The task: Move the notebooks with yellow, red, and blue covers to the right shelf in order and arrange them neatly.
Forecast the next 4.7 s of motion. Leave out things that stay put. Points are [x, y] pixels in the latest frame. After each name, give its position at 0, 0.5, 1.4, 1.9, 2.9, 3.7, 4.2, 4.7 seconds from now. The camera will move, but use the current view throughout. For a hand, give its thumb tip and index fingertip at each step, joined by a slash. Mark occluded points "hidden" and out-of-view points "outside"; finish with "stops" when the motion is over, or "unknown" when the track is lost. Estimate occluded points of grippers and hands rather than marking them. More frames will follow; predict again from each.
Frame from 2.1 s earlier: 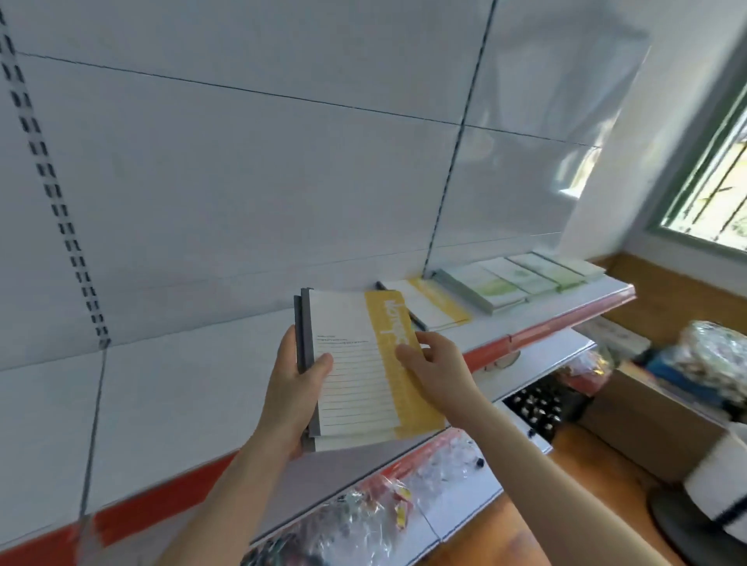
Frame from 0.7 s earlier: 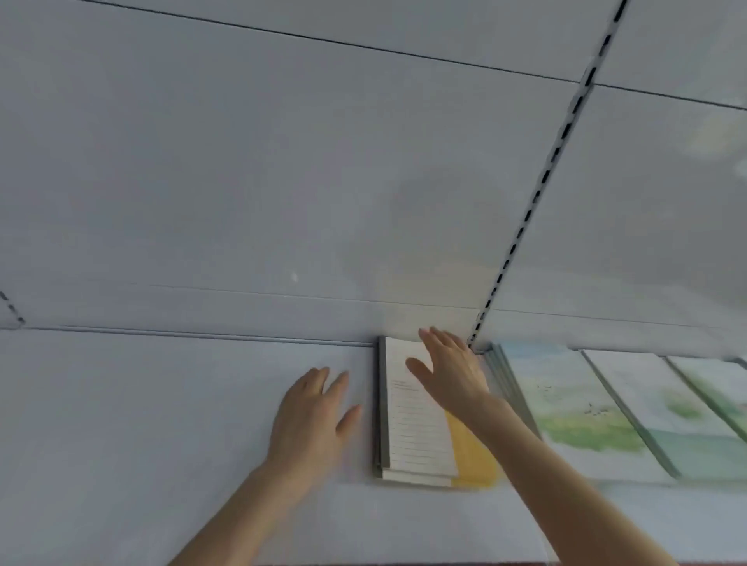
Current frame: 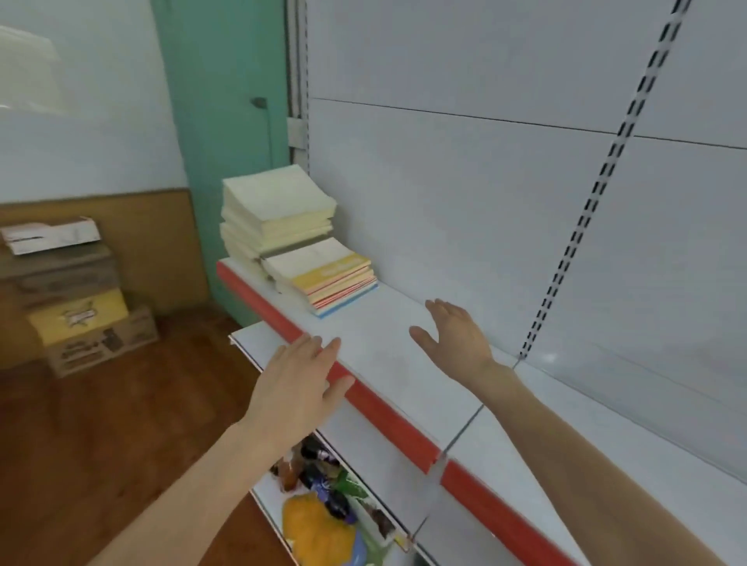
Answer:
stack of yellow-striped notebooks: [317, 264] [317, 264] [273, 304] [213, 320] [220, 316] [227, 311] [303, 337] outside
left hand: [355, 376]/[334, 347] [242, 312]/[236, 287] [234, 271]/[249, 268] [173, 285]/[190, 270] [188, 291]/[201, 272] [202, 280]/[214, 270] [265, 300]/[273, 275] [650, 509]/[679, 473]
right hand: [413, 323]/[428, 295] [287, 269]/[306, 256] [194, 303]/[211, 311] [267, 267]/[291, 258] [287, 274]/[306, 269] [194, 325]/[210, 331] [319, 330]/[343, 327] outside

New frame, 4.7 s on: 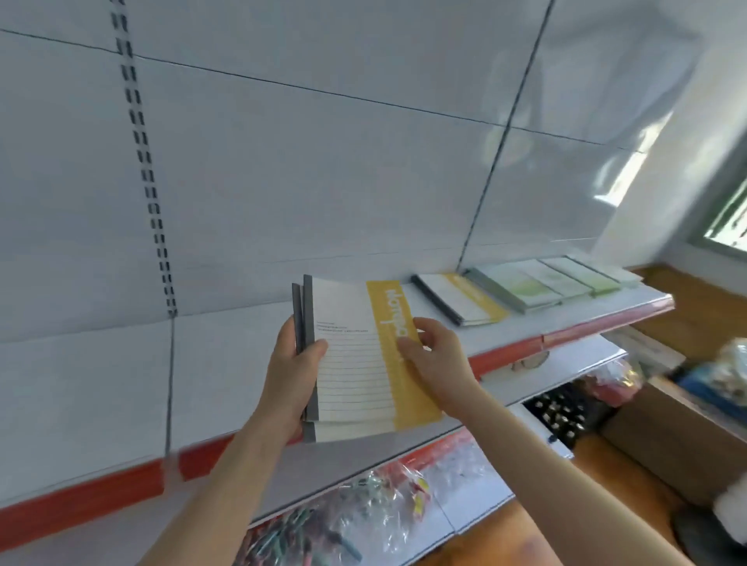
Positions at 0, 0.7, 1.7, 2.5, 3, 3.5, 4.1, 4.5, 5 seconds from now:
stack of yellow-striped notebooks: [364, 357] [479, 297] [462, 297] stops
left hand: [322, 339]/[321, 308] [451, 290]/[457, 282] [401, 296]/[374, 301] outside unknown
right hand: [401, 335]/[403, 320] [500, 285]/[500, 278] [392, 255]/[383, 241] outside outside unknown

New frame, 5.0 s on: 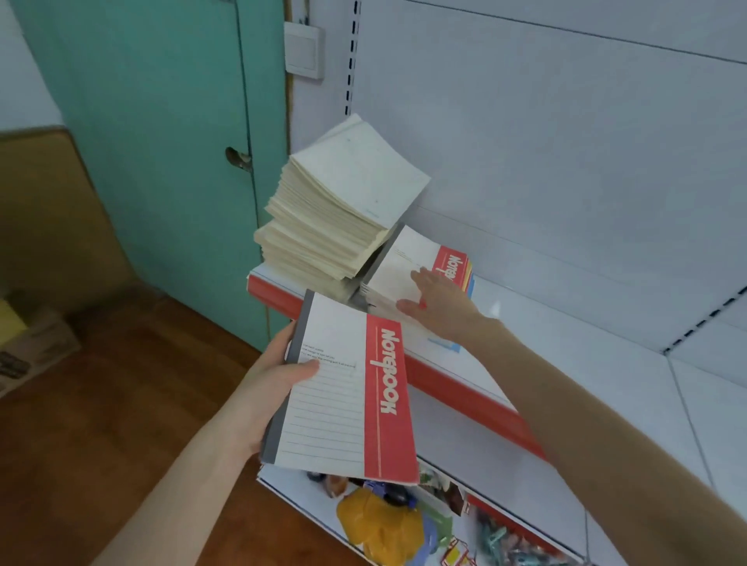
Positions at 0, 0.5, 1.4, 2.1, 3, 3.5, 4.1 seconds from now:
stack of red-striped notebooks: [344, 387] [348, 387] outside outside outside outside hidden
left hand: [324, 367]/[324, 324] [315, 341]/[315, 317] outside outside outside outside [471, 421]/[445, 384]
right hand: [399, 299]/[410, 273] [426, 301]/[421, 296] outside outside outside outside [509, 325]/[501, 296]

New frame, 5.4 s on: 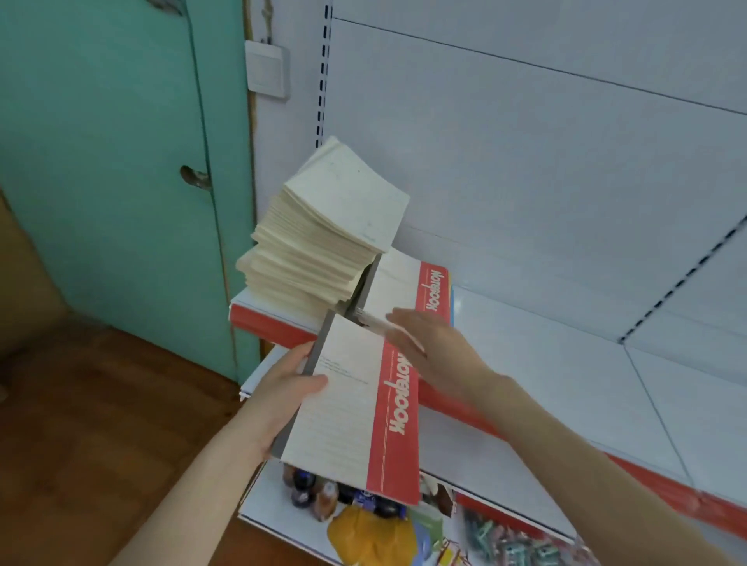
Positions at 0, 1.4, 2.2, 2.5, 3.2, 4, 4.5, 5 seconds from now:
stack of red-striped notebooks: [354, 403] [331, 398] [369, 397] [410, 398] outside outside outside outside
left hand: [327, 378]/[337, 345] [310, 388]/[296, 339] [334, 385]/[323, 335] [376, 384]/[370, 335] outside outside outside outside
right hand: [386, 329]/[381, 303] [408, 321]/[407, 319] [392, 406]/[384, 373] [451, 380]/[458, 364] outside outside outside outside

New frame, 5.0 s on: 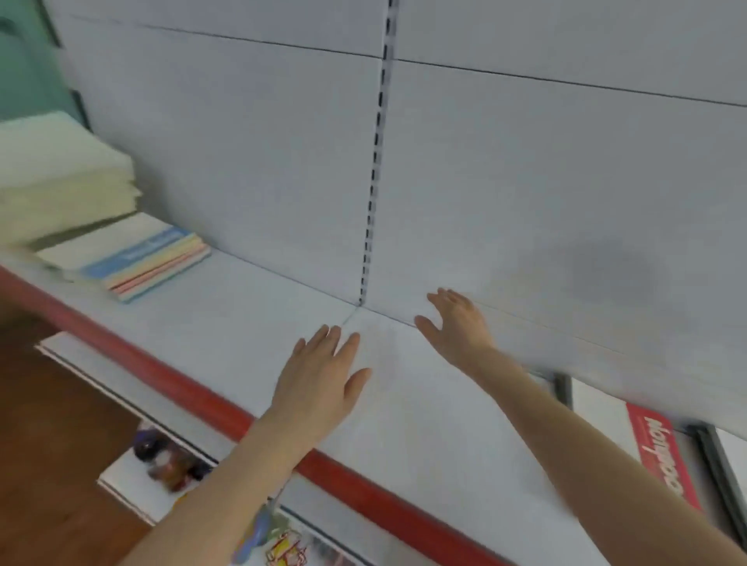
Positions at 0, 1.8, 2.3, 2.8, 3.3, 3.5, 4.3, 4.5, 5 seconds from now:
stack of blue-striped notebooks: [117, 247] [18, 315] outside outside outside outside [136, 350] [251, 389] [464, 431]
left hand: [362, 371]/[347, 348] outside unknown
right hand: [417, 313]/[428, 289] outside [61, 259]/[87, 263] outside [71, 251]/[94, 263] [29, 229]/[45, 242] [117, 350]/[158, 339] [248, 394]/[272, 381] [493, 439]/[532, 433]

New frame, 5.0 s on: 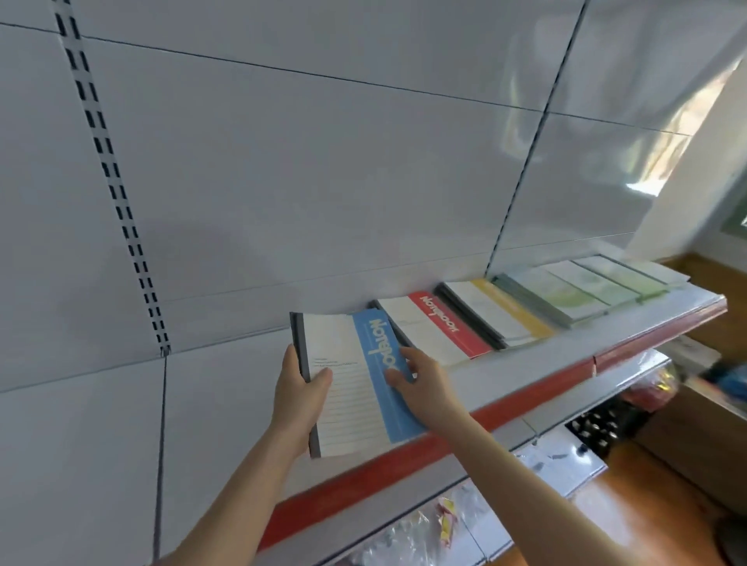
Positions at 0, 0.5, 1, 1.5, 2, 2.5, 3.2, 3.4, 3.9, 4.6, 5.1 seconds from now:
stack of blue-striped notebooks: [356, 380] [348, 360] [348, 361] [349, 349] [349, 349] [349, 349] [349, 349] [349, 349] hidden hidden hidden
left hand: [325, 369]/[321, 348] [322, 362]/[309, 344] [319, 366]/[317, 365] [227, 397]/[204, 420] unknown
right hand: [386, 366]/[398, 345] [378, 341]/[381, 342] [377, 341]/[374, 337] [260, 319]/[257, 292] outside outside unknown

